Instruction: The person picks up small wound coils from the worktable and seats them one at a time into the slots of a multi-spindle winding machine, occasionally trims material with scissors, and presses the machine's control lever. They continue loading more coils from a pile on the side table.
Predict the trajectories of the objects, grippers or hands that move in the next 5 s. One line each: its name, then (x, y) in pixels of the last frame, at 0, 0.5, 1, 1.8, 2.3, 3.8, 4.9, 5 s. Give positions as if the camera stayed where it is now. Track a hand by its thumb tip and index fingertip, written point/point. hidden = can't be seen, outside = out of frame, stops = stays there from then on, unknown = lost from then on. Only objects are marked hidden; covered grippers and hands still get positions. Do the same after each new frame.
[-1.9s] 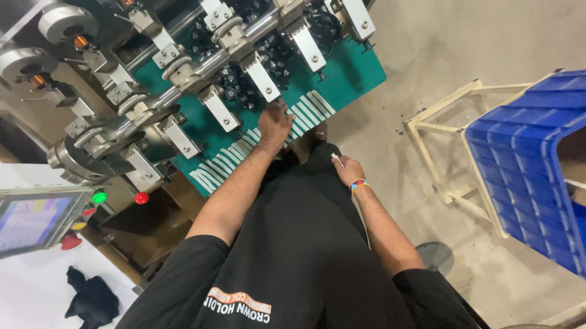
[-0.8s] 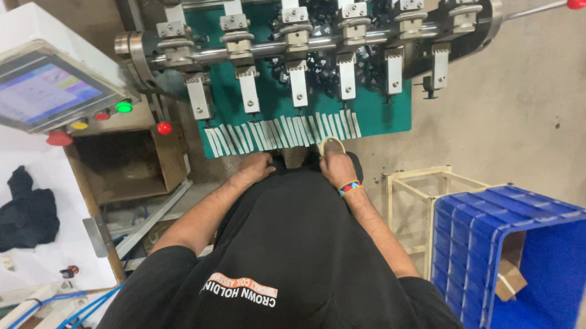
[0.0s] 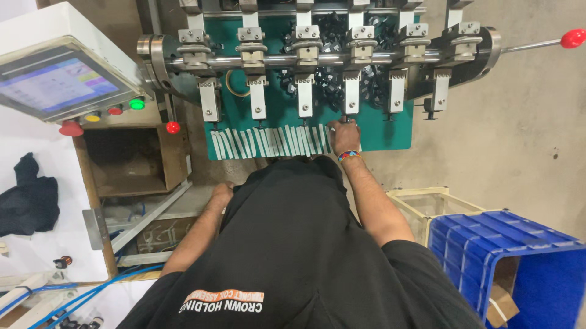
long lever with red knob: (545, 44) (545, 44) (545, 44) (545, 44) (545, 44) (522, 45) (542, 37) (542, 37)
short lever with red knob: (173, 127) (173, 127) (173, 127) (173, 127) (173, 127) (165, 112) (172, 124) (172, 124)
left hand: (238, 184)/(240, 180) (234, 178)/(237, 175) (276, 174)/(271, 172) (294, 159)/(284, 167) (295, 160)/(288, 165) (158, 85)/(168, 96) (166, 127)/(199, 117) (225, 142)/(244, 146)
right hand: (330, 129)/(327, 121) (325, 123)/(323, 122) (340, 149)/(339, 143) (396, 170)/(386, 168) (416, 137)/(415, 140) (513, 26)/(515, 34) (450, 74)/(459, 65) (422, 95)/(424, 95)

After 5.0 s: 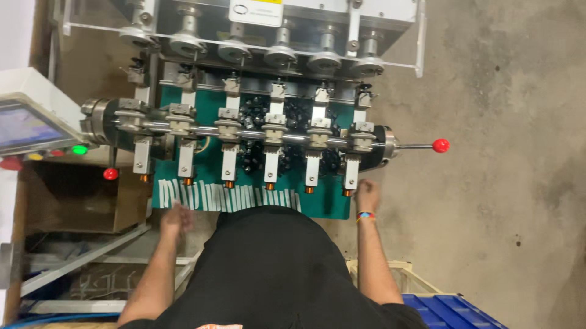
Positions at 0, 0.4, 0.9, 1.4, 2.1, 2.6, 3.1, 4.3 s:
black-handled scissors: hidden hidden hidden (291, 197) (264, 204) (255, 209) (252, 212) (425, 197)
left hand: (168, 194)/(190, 200) (226, 225)/(224, 228) (234, 223)/(230, 231) (231, 222)/(230, 224) (208, 217)/(212, 217) (202, 224)/(203, 228) (199, 227)/(202, 229) (307, 197)/(309, 198)
right hand: (361, 174)/(364, 175) (315, 164)/(320, 152) (315, 171)/(320, 164) (295, 206)/(298, 195) (264, 212)/(269, 202) (255, 220)/(260, 210) (252, 223)/(259, 207) (439, 213)/(424, 187)

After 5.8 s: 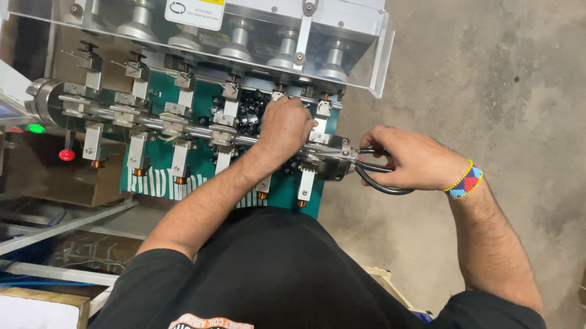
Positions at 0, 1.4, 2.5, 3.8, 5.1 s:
black-handled scissors: (362, 164) (259, 134) (202, 136) (156, 117) (189, 194)
left hand: (315, 123)/(305, 122) (239, 92)/(235, 95) (188, 85)/(184, 89) (131, 77)/(126, 76) (90, 68)/(84, 71)
right hand: (365, 176)/(369, 148) (266, 146)/(268, 118) (206, 147)/(211, 120) (158, 135)/(172, 96) (183, 201)/(190, 186)

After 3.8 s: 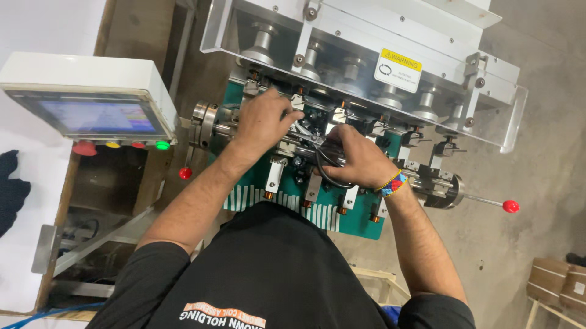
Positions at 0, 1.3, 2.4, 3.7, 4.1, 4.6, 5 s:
black-handled scissors: (320, 154) (320, 219) hidden hidden hidden hidden hidden
copper coil on black bobbin: (375, 219) (375, 219) (375, 219) (356, 258) (323, 250) (323, 228) (319, 223)
left hand: (301, 115)/(290, 112) (243, 97)/(236, 99) (414, 221)/(414, 205) (352, 261)/(361, 249) (316, 253)/(325, 238) (318, 233)/(316, 221) (319, 229)/(313, 216)
right hand: (325, 170)/(336, 136) (317, 226)/(318, 211) (338, 236)/(339, 229) (360, 244)/(358, 265) (337, 252)/(336, 249) (309, 245)/(301, 252) (342, 222)/(347, 213)

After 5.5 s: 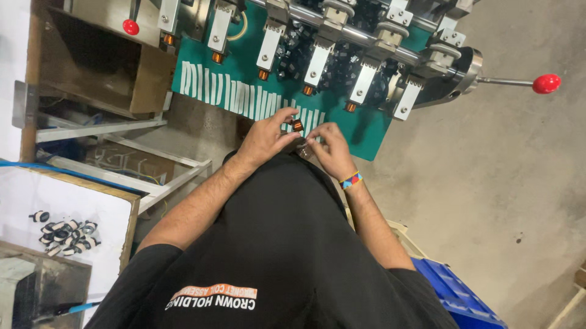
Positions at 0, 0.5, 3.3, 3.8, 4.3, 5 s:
copper coil on black bobbin: (297, 125) (298, 128) (356, 128) stops
white tape strip: (307, 140) (298, 130) hidden hidden hidden hidden
right hand: (313, 138)/(313, 133) (302, 140)/(308, 127) (341, 149)/(344, 141) (340, 149)/(342, 141) (347, 151)/(349, 145) (366, 119)/(357, 114)

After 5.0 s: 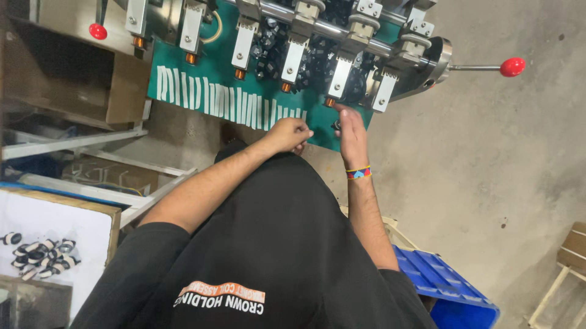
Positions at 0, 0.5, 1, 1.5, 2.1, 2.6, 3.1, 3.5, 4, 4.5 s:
copper coil on black bobbin: (330, 102) (275, 139) (241, 98) (247, 128) (292, 121) (272, 125) (270, 123) (266, 121) (252, 122) (274, 126)
white tape strip: (304, 116) (304, 116) (304, 116) (304, 116) (304, 116) (304, 116) (283, 137) (271, 138) (253, 127) (278, 128)
left hand: (310, 134)/(307, 137) (261, 145)/(277, 131) (239, 102)/(247, 93) (244, 138)/(254, 122) (287, 127)/(288, 114) (272, 133)/(266, 121) (272, 135)/(273, 110) (263, 128)/(269, 110) (243, 120)/(257, 123) (268, 137)/(286, 102)
right hand: (346, 113)/(337, 109) (292, 132)/(280, 144) (251, 148)/(250, 155) (259, 152)/(259, 153) (281, 145)/(277, 159) (306, 124)/(311, 111) (286, 140)/(287, 133) (275, 133)/(280, 125) (263, 125)/(264, 121) (285, 123)/(287, 114)

